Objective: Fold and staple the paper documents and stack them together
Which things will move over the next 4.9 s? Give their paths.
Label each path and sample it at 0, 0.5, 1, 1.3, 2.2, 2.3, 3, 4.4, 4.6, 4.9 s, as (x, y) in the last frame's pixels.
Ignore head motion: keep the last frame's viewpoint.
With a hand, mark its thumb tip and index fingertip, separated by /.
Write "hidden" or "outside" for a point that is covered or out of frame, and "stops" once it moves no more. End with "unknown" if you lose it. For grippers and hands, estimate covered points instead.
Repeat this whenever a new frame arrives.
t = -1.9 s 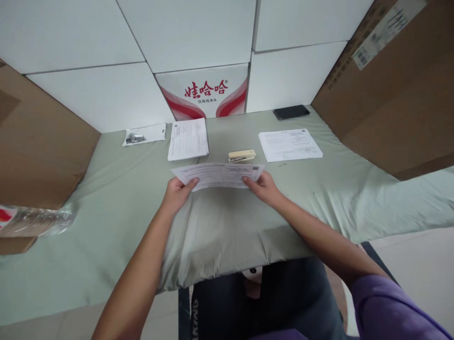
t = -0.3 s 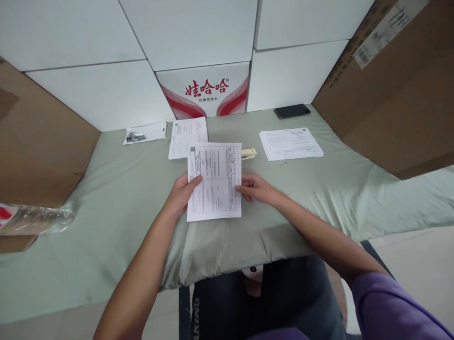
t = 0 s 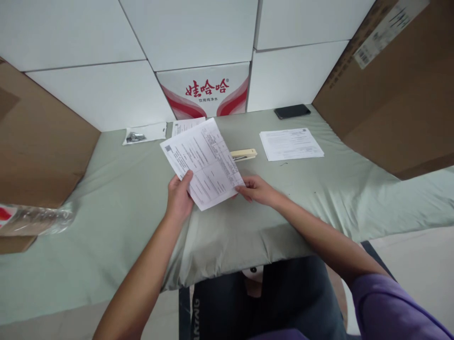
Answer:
white printed paper set: (203, 163) (212, 191) (210, 191) (207, 183) (207, 180) stops
left hand: (192, 169)/(193, 164) (190, 193)/(193, 182) (192, 176)/(193, 177) (188, 173)/(190, 171) (187, 174)/(189, 170) (188, 174)/(191, 171) (192, 174)/(194, 172) (190, 170)/(192, 169) stops
right hand: (235, 189)/(231, 192) (246, 189)/(239, 191) (242, 178)/(235, 169) (245, 173)/(241, 162) (235, 149)/(237, 156) (236, 149)/(238, 156) (237, 141)/(231, 142) (233, 149)/(228, 147) stops

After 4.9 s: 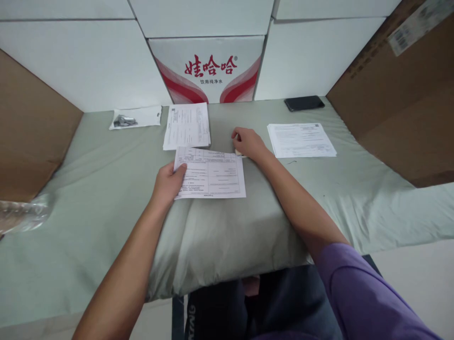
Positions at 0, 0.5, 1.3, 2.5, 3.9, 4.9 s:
white printed paper set: (209, 175) (209, 174) (209, 174) (194, 161) (302, 138) (298, 141)
cream stapler: (243, 153) (244, 151) (252, 149) hidden (252, 151) (252, 151)
left hand: (188, 164)/(190, 162) (187, 163)/(190, 161) (187, 164)/(189, 163) (160, 156)/(162, 154) (277, 149)/(278, 146) (277, 152)/(276, 153)
right hand: (237, 141)/(232, 140) (239, 143)/(232, 141) (239, 141)/(232, 141) (226, 144)/(226, 150) (334, 139)/(328, 137) (324, 146)/(327, 141)

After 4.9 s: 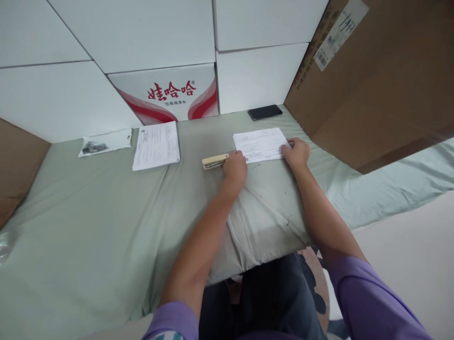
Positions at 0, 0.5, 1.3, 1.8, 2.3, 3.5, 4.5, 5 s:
white printed paper set: hidden (156, 134) (156, 141) (154, 140) (152, 142) (154, 140) (155, 139) (155, 146)
left hand: (242, 158)/(242, 159) (174, 150)/(175, 146) (164, 159)/(165, 161) (158, 160)/(166, 156) (168, 161)/(173, 162) (167, 159)/(171, 159) (165, 157)/(166, 160) (147, 153)/(151, 150)
right hand: (285, 147)/(287, 143) (255, 156)/(252, 153) outside outside outside outside outside (169, 199)/(168, 205)

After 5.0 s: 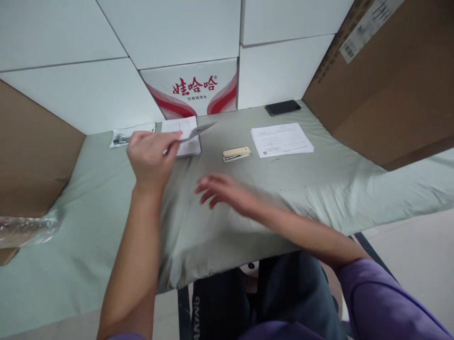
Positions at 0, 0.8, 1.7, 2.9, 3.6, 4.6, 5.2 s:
white printed paper set: (186, 136) (220, 149) (199, 149) (226, 161) (227, 165) (236, 195) (235, 193)
left hand: (180, 142)/(182, 140) (204, 159)/(205, 153) (196, 164)/(198, 150) (202, 173)/(202, 166) (207, 175)/(208, 171) (211, 186)/(216, 187) (213, 179)/(215, 181)
right hand: (201, 184)/(197, 191) (248, 152)/(238, 144) (235, 165)/(230, 160) (250, 165)/(248, 165) (251, 168)/(245, 164) (253, 181)/(251, 183) (251, 178)/(245, 178)

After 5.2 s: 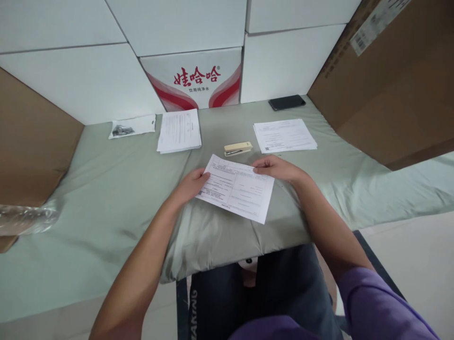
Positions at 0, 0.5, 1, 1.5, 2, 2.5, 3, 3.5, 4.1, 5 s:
white printed paper set: (236, 188) (240, 180) (240, 183) (239, 186) (239, 185) (237, 185) (238, 186) (237, 187) (202, 189) (293, 124)
right hand: (252, 173)/(247, 174) (260, 165)/(256, 154) (233, 139)/(230, 140) (224, 133)/(218, 134) (223, 135)/(219, 135) (222, 135)/(217, 133) (224, 136)/(219, 135) (225, 137)/(219, 132) (224, 116)/(222, 121) (310, 131)/(318, 132)

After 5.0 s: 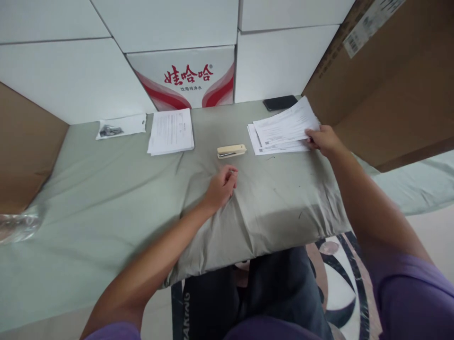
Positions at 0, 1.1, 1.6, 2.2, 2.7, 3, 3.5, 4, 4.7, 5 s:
white printed paper set: (287, 126) (280, 135) stops
left hand: (237, 173)/(239, 175) (237, 176)/(238, 177) (239, 178)/(239, 180) (239, 178)/(240, 181) (188, 145)/(187, 140) (185, 147)/(189, 145) (180, 143)/(183, 148) (180, 146)/(179, 146) (187, 150)/(190, 144) (184, 147)/(188, 146)
right hand: (304, 132)/(311, 133) (298, 141)/(310, 139) (277, 151)/(275, 139) (278, 148)/(275, 139) (200, 289)/(207, 281) outside/(208, 331) (196, 339)/(200, 334) (193, 335)/(200, 332) (189, 329)/(198, 329) (190, 331)/(197, 332)

